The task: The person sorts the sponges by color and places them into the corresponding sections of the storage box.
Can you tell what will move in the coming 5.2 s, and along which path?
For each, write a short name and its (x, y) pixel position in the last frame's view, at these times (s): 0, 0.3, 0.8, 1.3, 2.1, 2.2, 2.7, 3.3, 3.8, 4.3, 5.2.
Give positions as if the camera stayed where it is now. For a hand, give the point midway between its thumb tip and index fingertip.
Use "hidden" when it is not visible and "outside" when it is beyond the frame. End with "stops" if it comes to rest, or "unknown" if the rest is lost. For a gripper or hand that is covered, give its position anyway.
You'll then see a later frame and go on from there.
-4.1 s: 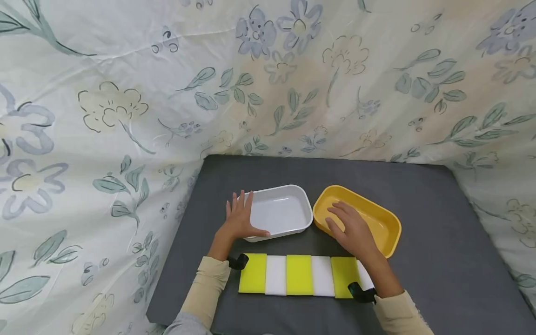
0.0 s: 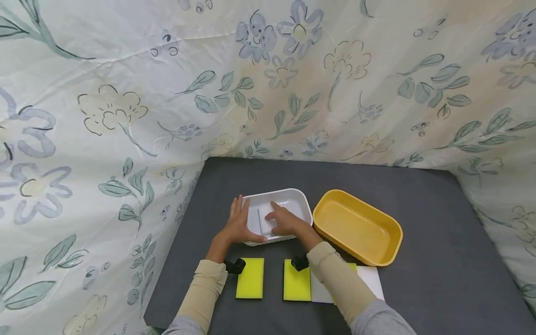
white sponge: (267, 221) (258, 220) stops
white sponge: (320, 289) (320, 289) (320, 289) (320, 289) (320, 289) (320, 289) (322, 279) (326, 254) (320, 240) (310, 229) (295, 219)
right hand: (271, 226) (260, 229) (254, 225) (269, 228) (316, 278) (319, 284) (319, 284) (326, 260) (320, 245) (310, 237) (296, 227)

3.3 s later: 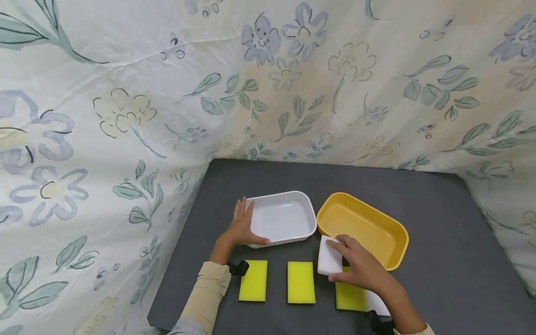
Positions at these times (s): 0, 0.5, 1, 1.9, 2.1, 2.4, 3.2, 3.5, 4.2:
white sponge: (330, 256) (324, 242) (314, 231) (299, 222) (296, 223) (292, 225) (286, 223) (283, 223) (270, 222)
right hand: (330, 262) (325, 248) (314, 239) (300, 229) (297, 229) (293, 230) (291, 232) (287, 230) (274, 229)

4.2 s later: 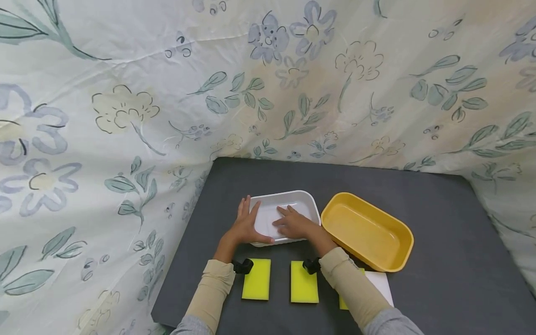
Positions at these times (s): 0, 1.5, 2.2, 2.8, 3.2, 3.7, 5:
white sponge: (380, 287) (380, 287) (380, 289) (375, 291) (369, 287) (374, 301) (325, 250)
right hand: (278, 228) (317, 265) (378, 296) (377, 306) (373, 297) (378, 308) (323, 253)

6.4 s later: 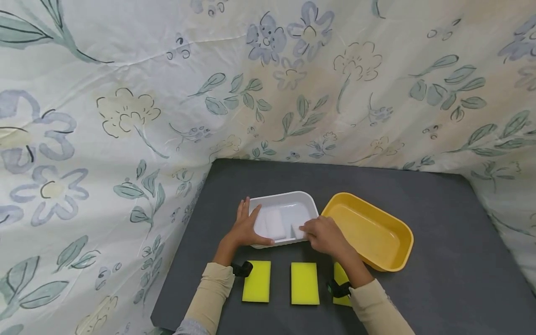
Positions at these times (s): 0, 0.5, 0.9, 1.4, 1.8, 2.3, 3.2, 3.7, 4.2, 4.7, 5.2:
yellow sponge: (257, 281) (257, 281) (257, 281) (257, 281) (257, 281) (257, 281) (257, 281) (257, 281) (263, 284) (274, 293) (291, 280)
right hand: (304, 231) (300, 236) (297, 236) (309, 235) (379, 242) (391, 246) stops

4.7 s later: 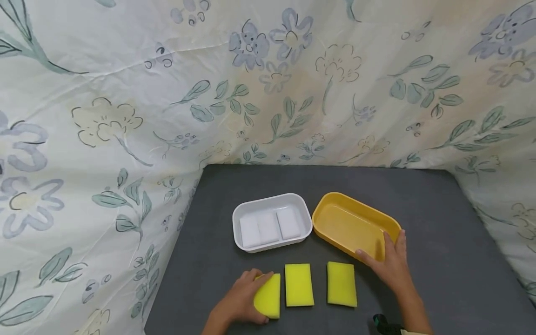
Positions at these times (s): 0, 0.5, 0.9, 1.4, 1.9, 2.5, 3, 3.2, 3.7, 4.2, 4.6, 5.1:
yellow sponge: (267, 296) (284, 282) (291, 273) (301, 260) (310, 250) (317, 240) (321, 230) (327, 230) (329, 226) (330, 225) (341, 225) (342, 225)
left hand: (273, 297) (288, 285) (296, 276) (306, 262) (315, 252) (320, 246) (322, 239) (325, 239) (332, 230) (332, 228) (329, 231) (345, 244)

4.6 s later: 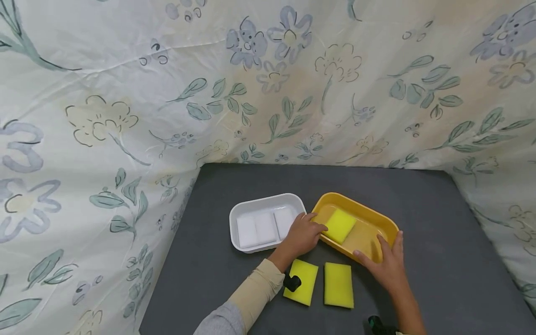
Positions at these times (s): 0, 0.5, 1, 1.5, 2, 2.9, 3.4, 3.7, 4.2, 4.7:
yellow sponge: (339, 225) (340, 225) (329, 220) stops
yellow sponge: (303, 282) (303, 282) (303, 282) (303, 282) (303, 282) (303, 282) (299, 290) (310, 286) (318, 290) (328, 270)
left hand: (327, 232) (343, 244) (333, 240) (336, 247) (330, 269) unknown

